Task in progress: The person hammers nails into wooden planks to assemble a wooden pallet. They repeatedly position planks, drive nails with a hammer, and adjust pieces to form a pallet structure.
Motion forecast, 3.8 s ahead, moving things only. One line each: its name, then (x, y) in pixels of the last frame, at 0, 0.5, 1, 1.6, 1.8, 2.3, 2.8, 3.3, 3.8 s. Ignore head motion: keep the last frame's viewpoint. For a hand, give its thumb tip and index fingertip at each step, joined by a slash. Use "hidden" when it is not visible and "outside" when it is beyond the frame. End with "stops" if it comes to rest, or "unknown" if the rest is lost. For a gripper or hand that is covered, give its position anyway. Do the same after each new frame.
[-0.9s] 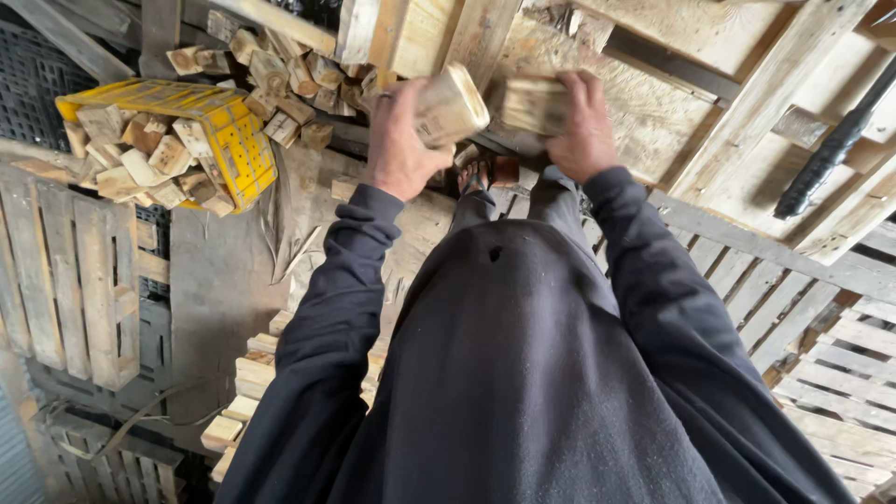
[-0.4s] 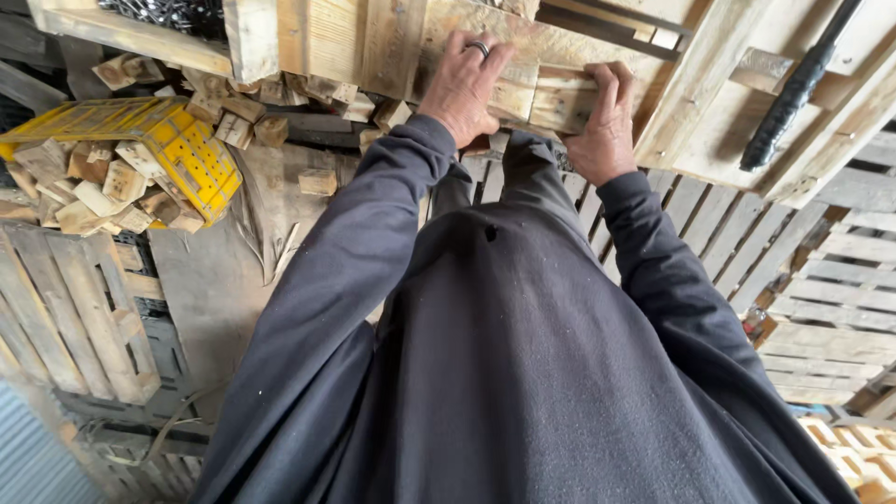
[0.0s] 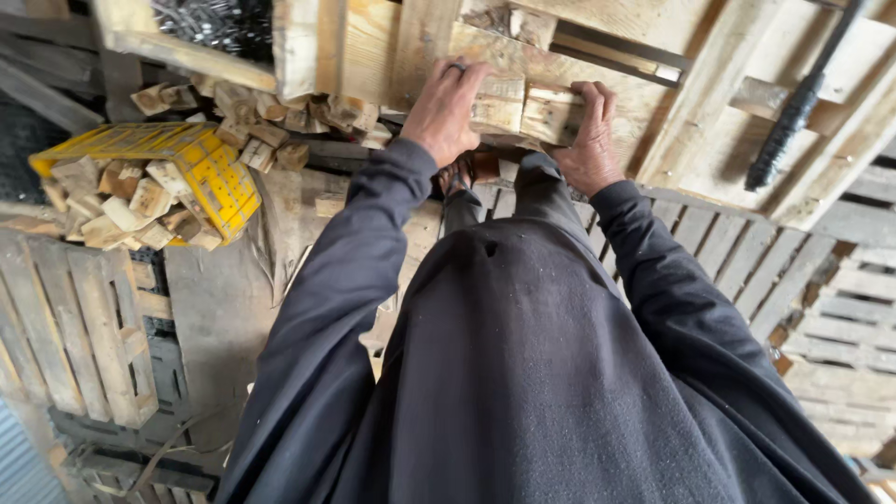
pale wooden block: (491, 102) (425, 105) (475, 105) (462, 107) (470, 113) (489, 102) (486, 102) (492, 105) (494, 113)
pale wooden block with rounded corners: (553, 113) (484, 96) (638, 159) (688, 182) (681, 198) (665, 160) (625, 138) (574, 122) (544, 120)
left hand: (467, 130)/(485, 68) (428, 146)/(402, 79) (580, 191)/(609, 97) (541, 154)/(551, 70) (539, 144)/(531, 66) (506, 60)/(489, 14) (493, 57)/(488, 38) (496, 58)/(490, 34) (502, 62)/(498, 43)
right hand: (537, 141)/(569, 79) (475, 145)/(501, 40) (619, 192)/(683, 139) (667, 210)/(729, 177) (734, 204)/(696, 177) (700, 164)/(633, 163) (661, 114)/(602, 133) (585, 129)/(623, 76) (549, 151)/(547, 87)

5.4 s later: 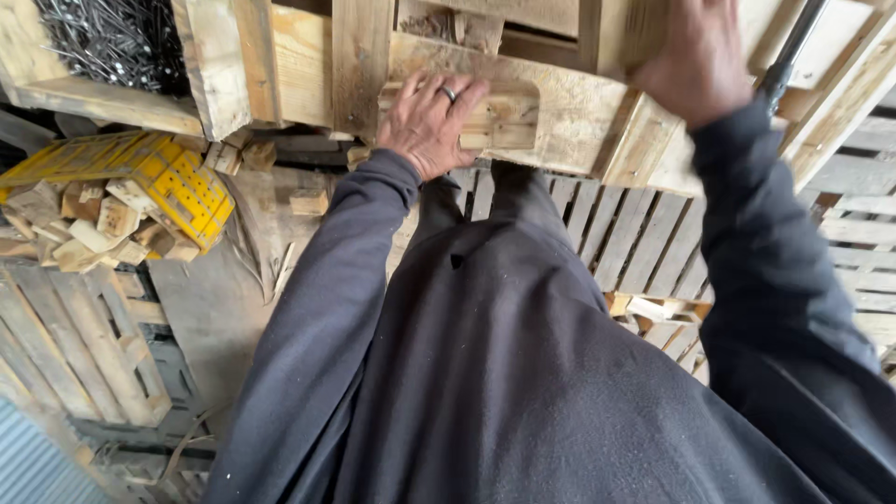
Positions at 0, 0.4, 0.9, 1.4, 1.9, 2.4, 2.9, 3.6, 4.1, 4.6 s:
stamped square wooden block: (634, 35) (576, 127) (568, 116) (573, 160) (573, 160) (602, 122) (664, 138) (742, 202) (714, 188) (730, 230)
left hand: (478, 162)/(479, 80) (473, 157)/(475, 76) (478, 154)/(481, 60) (484, 104)/(469, 42) (436, 226)/(428, 198) (559, 128)/(567, 50) (611, 121)/(602, 41) (615, 185)/(655, 204) (602, 186)/(648, 196) (621, 194)/(706, 203)
right hand: (633, 59)/outside (586, 150)/(588, 99) (566, 141)/(573, 71) outside (654, 492)/(652, 490) (711, 138)/(741, 121) (688, 139)/(733, 121) (731, 139)/(764, 117) (728, 140)/(766, 114) (712, 196)/(686, 162)

